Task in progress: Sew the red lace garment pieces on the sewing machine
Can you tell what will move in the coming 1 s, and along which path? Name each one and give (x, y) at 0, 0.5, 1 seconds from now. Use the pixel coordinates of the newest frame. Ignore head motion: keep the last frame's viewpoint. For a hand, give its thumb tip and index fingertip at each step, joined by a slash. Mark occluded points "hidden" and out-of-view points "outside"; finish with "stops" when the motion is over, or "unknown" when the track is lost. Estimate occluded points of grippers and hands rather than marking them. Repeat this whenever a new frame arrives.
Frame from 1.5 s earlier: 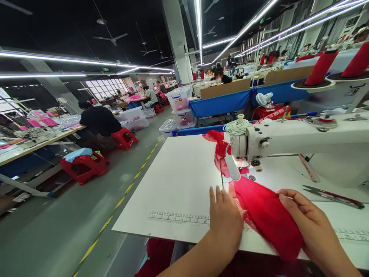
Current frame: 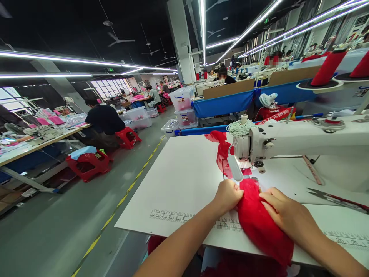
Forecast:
left hand: (246, 189)/(241, 189) (246, 188)/(245, 197) (245, 193)/(241, 193)
right hand: (267, 200)/(262, 202) (256, 213)/(250, 218) (260, 198)/(259, 201)

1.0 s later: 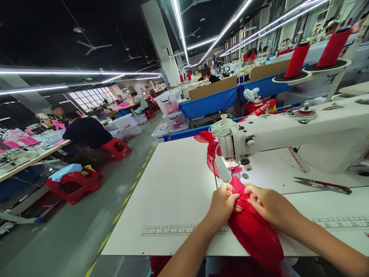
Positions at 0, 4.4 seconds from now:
red lace garment piece: (253, 225) (249, 208)
right hand: (251, 197)/(251, 199) (245, 186)/(237, 189)

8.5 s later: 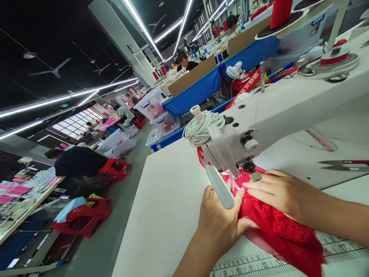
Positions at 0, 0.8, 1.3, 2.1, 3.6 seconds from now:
left hand: (263, 227)/(242, 187) (273, 240)/(244, 191) (286, 248)/(245, 194) (274, 237)/(243, 191) (283, 249)/(244, 194)
right hand: (260, 198)/(246, 194) (264, 198)/(254, 204) (263, 198)/(251, 202) (263, 194)/(251, 198) (261, 194)/(253, 199)

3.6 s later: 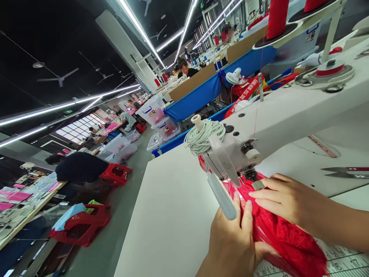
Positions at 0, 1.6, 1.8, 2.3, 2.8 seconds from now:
red lace garment piece: (274, 229) (273, 227) (273, 226) (275, 223) (264, 214)
left hand: (291, 264)/(248, 202) (276, 240)/(248, 202) (274, 237)/(247, 201) outside/(269, 233) (253, 234)/(261, 234)

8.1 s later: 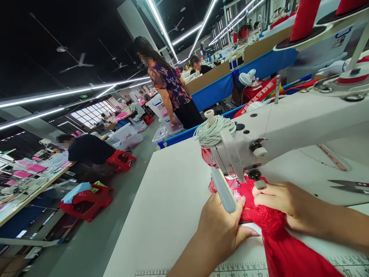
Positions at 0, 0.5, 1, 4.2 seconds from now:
left hand: (268, 240)/(243, 199) (269, 240)/(245, 199) (270, 237)/(244, 198) (245, 208)/(248, 215)

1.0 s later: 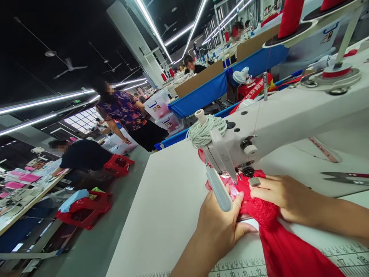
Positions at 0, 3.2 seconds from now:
left hand: (266, 233)/(241, 195) (242, 206)/(246, 213)
right hand: (273, 198)/(262, 205) (264, 213)/(259, 215)

